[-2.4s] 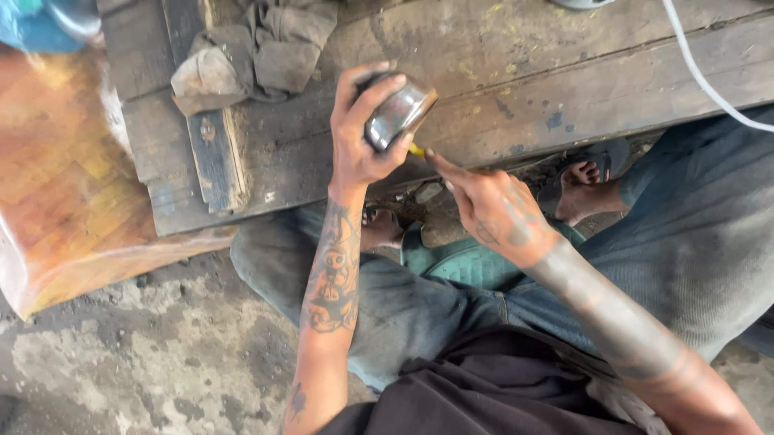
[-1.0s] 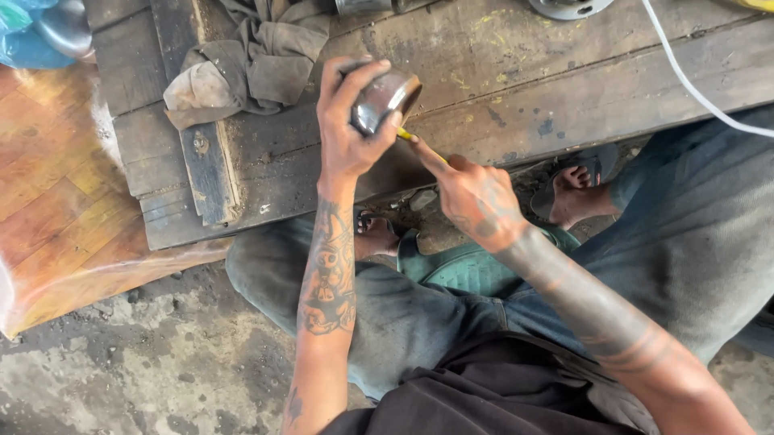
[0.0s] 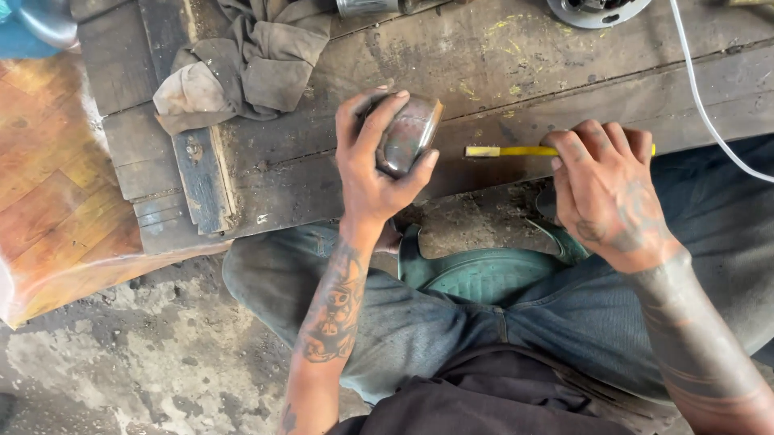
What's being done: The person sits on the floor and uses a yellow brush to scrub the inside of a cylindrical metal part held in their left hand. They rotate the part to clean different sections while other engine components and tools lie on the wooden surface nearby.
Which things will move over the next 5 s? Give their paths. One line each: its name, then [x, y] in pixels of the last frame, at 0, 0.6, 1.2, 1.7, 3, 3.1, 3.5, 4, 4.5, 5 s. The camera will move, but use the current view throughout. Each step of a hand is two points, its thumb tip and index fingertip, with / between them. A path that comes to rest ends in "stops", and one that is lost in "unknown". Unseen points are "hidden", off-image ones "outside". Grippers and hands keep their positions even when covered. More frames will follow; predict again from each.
shiny metal cup-shaped part with rusty interior: [408, 134] [417, 165] [432, 176] [424, 173] [420, 169] [417, 170] [417, 168] [419, 156] [405, 161] [410, 151]
yellow brush: [550, 151] [499, 132] [523, 114] [521, 103] [513, 108] [483, 142] [494, 118] [490, 126] [498, 130] [491, 126]
left hand: [433, 150]/[403, 99] [445, 217]/[401, 134] [449, 218]/[414, 150] [437, 221]/[401, 137] [418, 203]/[411, 130] [414, 205]/[409, 132] [413, 197]/[414, 128] [414, 201]/[394, 125] [387, 187]/[385, 120] [377, 166]/[394, 116]
right hand: [559, 163]/[553, 147] [471, 140]/[494, 123] [490, 113]/[528, 108] [487, 106]/[520, 100] [486, 113]/[514, 99] [468, 157]/[471, 139] [473, 123]/[494, 117] [461, 132]/[484, 130] [456, 140]/[482, 137] [454, 132]/[476, 131]

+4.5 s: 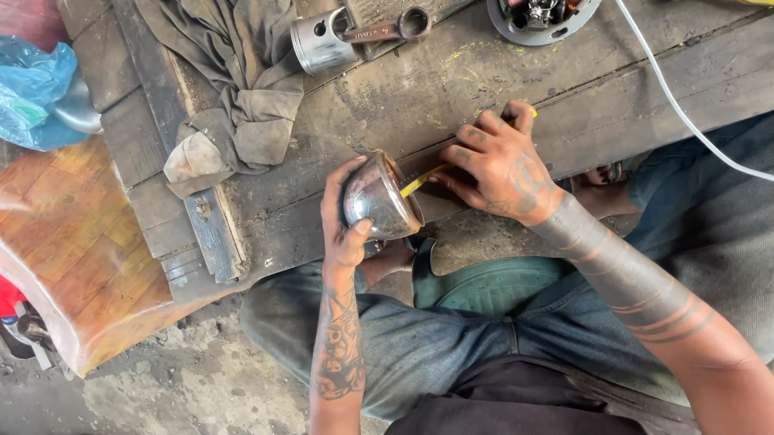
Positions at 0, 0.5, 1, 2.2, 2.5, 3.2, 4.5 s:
yellow brush: [466, 153] [459, 150] [460, 136] [465, 159] [477, 169] [493, 151] [461, 197]
left hand: [366, 224]/[359, 160] [350, 209]/[362, 159] [385, 224]/[362, 157] [391, 230]/[371, 164] [398, 236]/[370, 171] [372, 218]/[368, 167] [419, 233]/[370, 156]
right hand: [428, 169]/[453, 162] [425, 161]/[446, 158] [425, 150]/[443, 143] [431, 161]/[439, 153] [447, 176]/[463, 178] [462, 170]/[465, 141] [467, 202]/[446, 205]

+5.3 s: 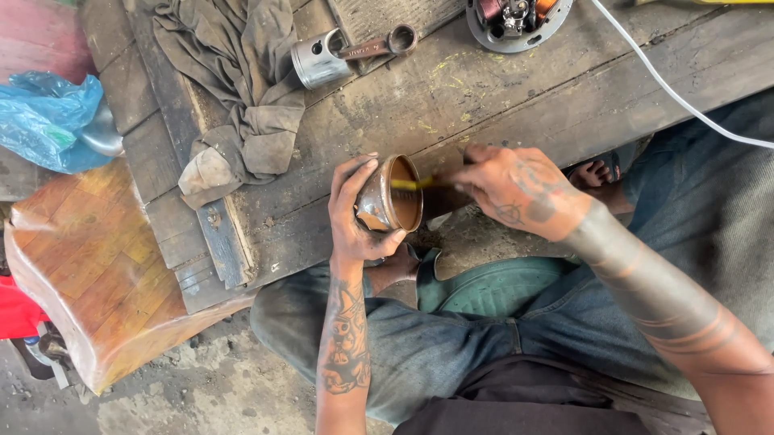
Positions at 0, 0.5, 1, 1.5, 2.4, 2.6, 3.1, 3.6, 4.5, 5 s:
shiny metal cup-shaped part with rusty interior: [389, 195] [388, 191] [390, 199] [391, 199] [400, 197] [403, 198] [411, 203] [400, 212] [397, 216] [405, 217]
yellow brush: [455, 181] [460, 175] [446, 190] [444, 186] [455, 185] [460, 180] [461, 183] [440, 192] [437, 215] [443, 233]
left hand: [410, 235]/[375, 161] [392, 227]/[367, 154] [389, 229]/[378, 158] [388, 233]/[376, 158] [420, 240]/[384, 168] [429, 239]/[388, 173] [434, 247]/[400, 182] [419, 253]/[379, 208] [399, 263]/[369, 216] [413, 262]/[380, 225]
right hand: [464, 182]/[464, 191] [472, 177]/[460, 184] [446, 184]/[436, 196] [451, 183]/[440, 190] [451, 202]/[431, 191] [450, 204]/[443, 184] [468, 197]/[462, 190] [455, 202]/[443, 203] [461, 216]/[438, 222] [465, 226]/[449, 227]

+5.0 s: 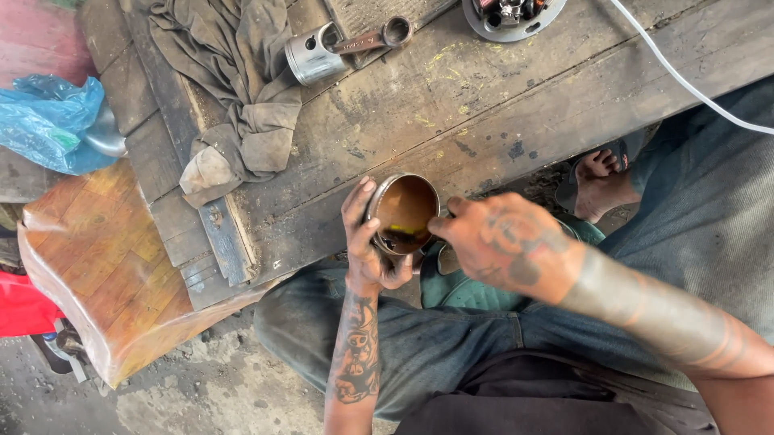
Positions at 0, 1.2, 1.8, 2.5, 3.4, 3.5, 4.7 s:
shiny metal cup-shaped part with rusty interior: [403, 214] [397, 188] [395, 199] [397, 191] [398, 193] [398, 194] [405, 206]
yellow brush: [441, 230] [437, 183] [449, 175] [453, 163] [458, 150] [459, 153] [481, 225]
left hand: [413, 259]/[378, 223] [420, 231]/[356, 183] [384, 234]/[375, 160] [403, 232]/[368, 164] [394, 228]/[372, 158] [394, 231]/[372, 160] [412, 253]/[373, 179]
right hand: [464, 222]/[448, 224] [455, 190]/[431, 188] [450, 174]/[441, 180] [449, 162]/[446, 165] [461, 147]/[456, 162] [462, 150]/[458, 165] [484, 222]/[472, 230]

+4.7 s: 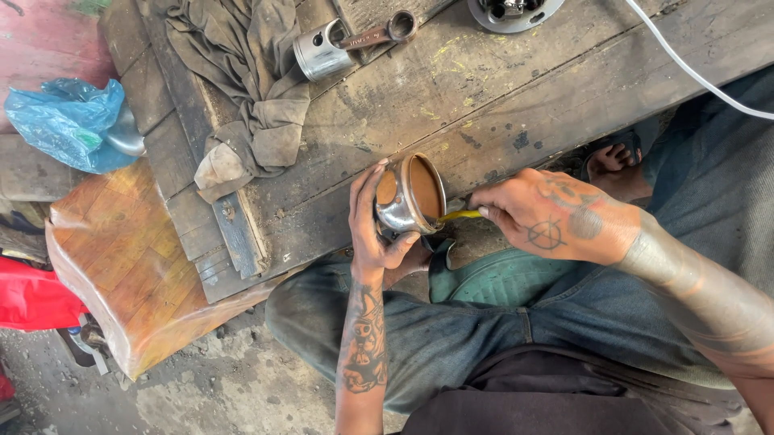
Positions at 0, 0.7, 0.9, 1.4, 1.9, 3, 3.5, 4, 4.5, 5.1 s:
shiny metal cup-shaped part with rusty interior: [410, 195] [407, 180] [408, 185] [414, 188] [414, 188] [397, 184] [397, 181] [395, 182] [386, 178] [386, 184]
yellow brush: [486, 213] [468, 155] [480, 169] [483, 167] [486, 174] [478, 163] [478, 159] [479, 175] [468, 167] [457, 198]
left hand: [417, 241]/[379, 168] [430, 209]/[386, 186] [428, 209]/[401, 198] [428, 208]/[418, 215] [422, 208]/[422, 216] [431, 218]/[392, 185] [434, 210]/[393, 187] [434, 212]/[395, 194] [425, 214]/[387, 182] [416, 215]/[373, 177]
right hand: [488, 209]/[477, 218] [488, 159]/[475, 158] [497, 170]/[488, 179] [498, 162]/[469, 159] [497, 174]/[493, 181] [479, 185]/[464, 187] [484, 161]/[481, 161] [484, 183]/[477, 182] [471, 173]/[463, 173] [456, 204]/[450, 195]

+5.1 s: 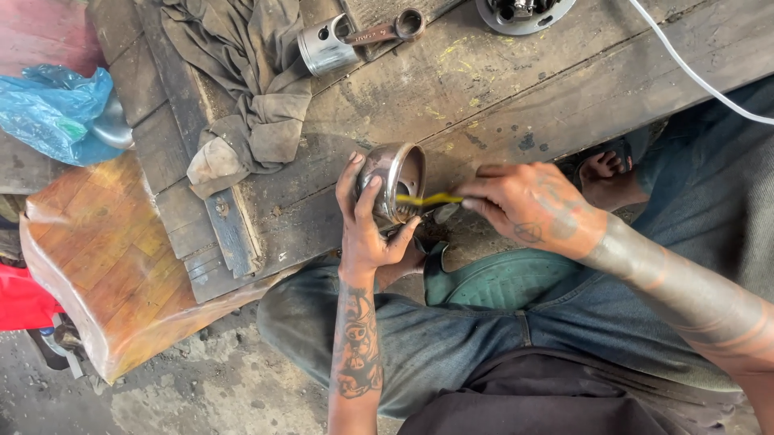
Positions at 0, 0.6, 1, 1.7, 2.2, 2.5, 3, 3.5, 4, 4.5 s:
shiny metal cup-shaped part with rusty interior: [391, 184] [392, 183] [391, 180] [391, 183] [391, 183] [386, 186] [392, 193] [394, 193] [380, 187] [377, 194]
yellow brush: [462, 199] [460, 199] [467, 174] [465, 197] [465, 182] [462, 197] [458, 203] [463, 209] [455, 202] [444, 213]
left hand: [420, 216]/[379, 176] [421, 214]/[379, 186] [419, 212]/[376, 184] [420, 214]/[378, 189] [423, 222]/[375, 190] [402, 227]/[367, 179] [394, 229]/[376, 189] [408, 225]/[377, 176] [402, 216]/[353, 169] [402, 224]/[351, 178]
right hand: [461, 205]/[455, 196] [465, 201]/[458, 195] [478, 182]/[472, 176] [475, 202]/[463, 198] [473, 189]/[465, 185] [467, 201]/[459, 197] [464, 201]/[453, 202] [465, 213]/[457, 206] [458, 206]/[450, 205] [444, 217]/[440, 215]

